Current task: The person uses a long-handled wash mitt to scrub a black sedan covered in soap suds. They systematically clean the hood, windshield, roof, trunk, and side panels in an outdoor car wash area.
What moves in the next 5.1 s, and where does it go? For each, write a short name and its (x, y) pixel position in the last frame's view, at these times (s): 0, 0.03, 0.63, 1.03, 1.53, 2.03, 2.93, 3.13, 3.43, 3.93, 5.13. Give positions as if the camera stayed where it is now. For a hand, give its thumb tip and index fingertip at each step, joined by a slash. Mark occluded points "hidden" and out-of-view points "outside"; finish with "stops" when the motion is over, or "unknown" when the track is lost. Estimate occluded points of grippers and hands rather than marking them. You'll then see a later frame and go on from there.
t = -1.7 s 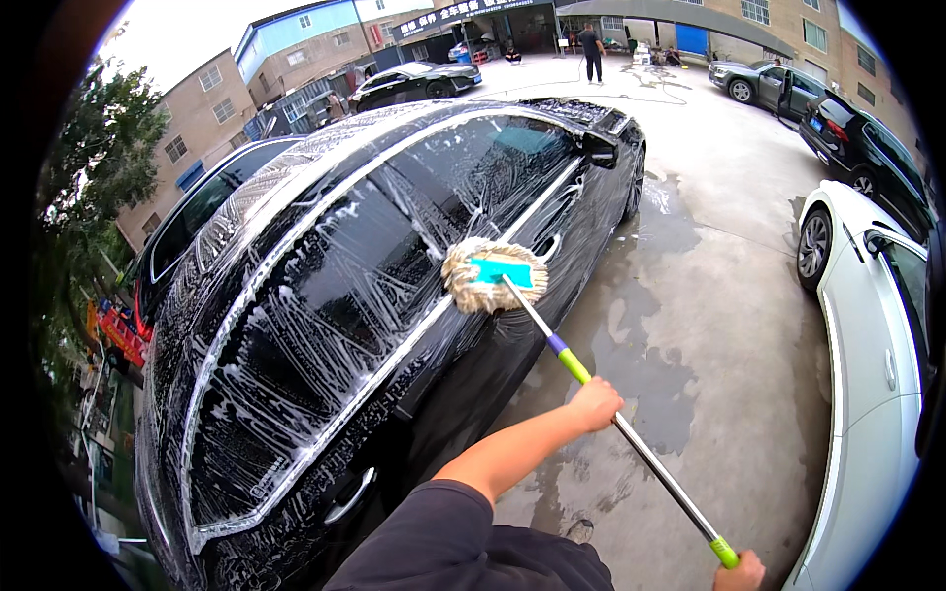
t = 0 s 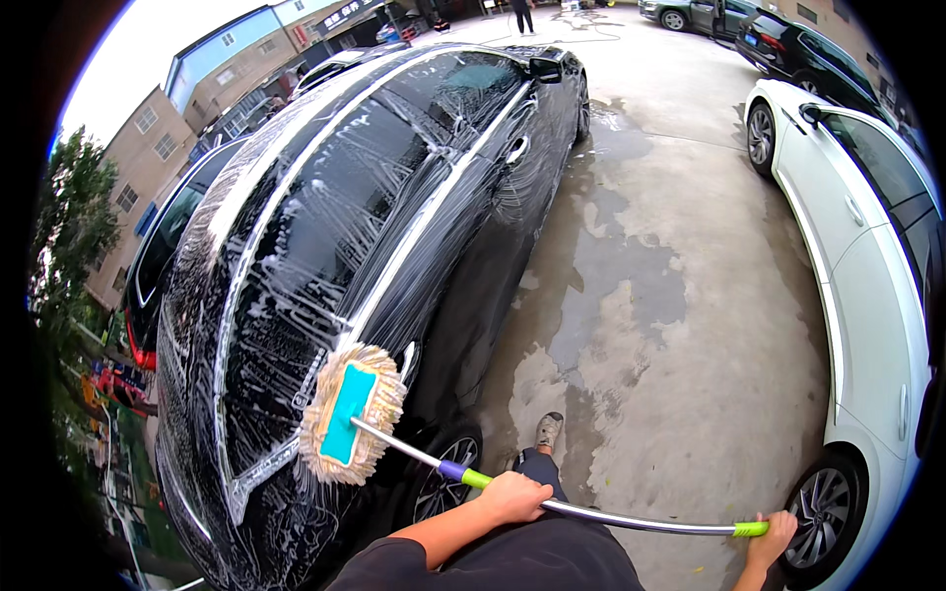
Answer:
long-handled car wash mop with green grips: (517, 492) (518, 486) (564, 294) (552, 365) (521, 492) (577, 286) (575, 373) (592, 281) (600, 281) (591, 346) (596, 260)
left hand: (547, 507)/(534, 497) (546, 503)/(537, 491) (563, 311)/(561, 306) (559, 381)/(559, 373) (530, 513)/(534, 504) (568, 296)/(568, 288) (579, 388)/(576, 385) (582, 291)/(581, 288) (591, 298)/(589, 294) (586, 356)/(584, 358) (589, 272)/(588, 272)
right hand: (761, 519)/(770, 524) (758, 524)/(767, 528) (676, 487)/(689, 488) (655, 555)/(664, 556) outside (660, 455)/(666, 456) (717, 505)/(723, 507) (691, 401)/(695, 399) (735, 373)/(740, 367) (741, 423)/(747, 418) (695, 335)/(699, 336)

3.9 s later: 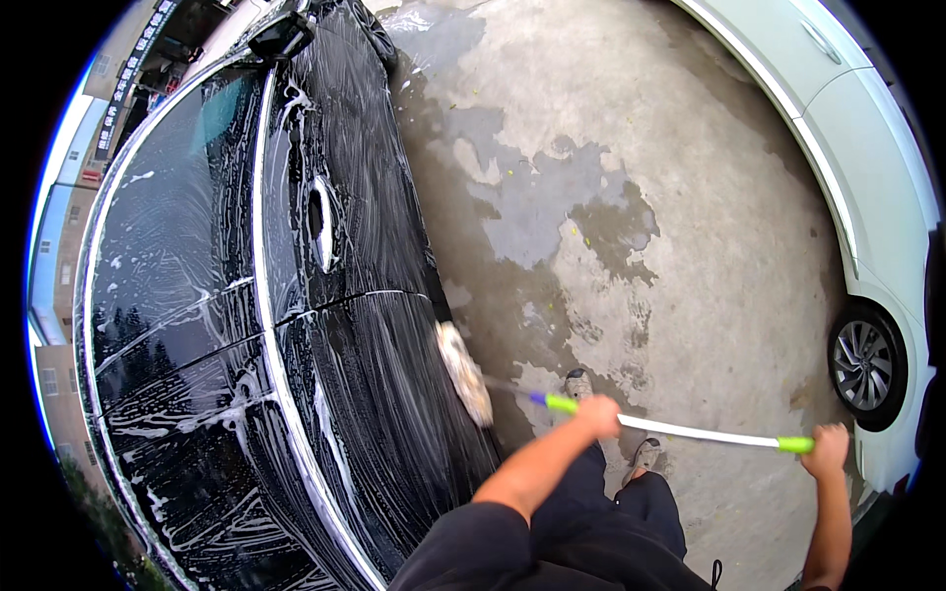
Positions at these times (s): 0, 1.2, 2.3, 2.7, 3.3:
long-handled car wash mop with green grips: (613, 418) (557, 307) (659, 521) (659, 567) outside
left hand: (613, 429)/(608, 423) (547, 307)/(545, 304) (666, 522)/(658, 518) (668, 565)/(664, 564) outside
right hand: (810, 447)/(816, 444) (757, 400)/(763, 400) (820, 510)/(824, 509) (824, 543)/(825, 552) outside

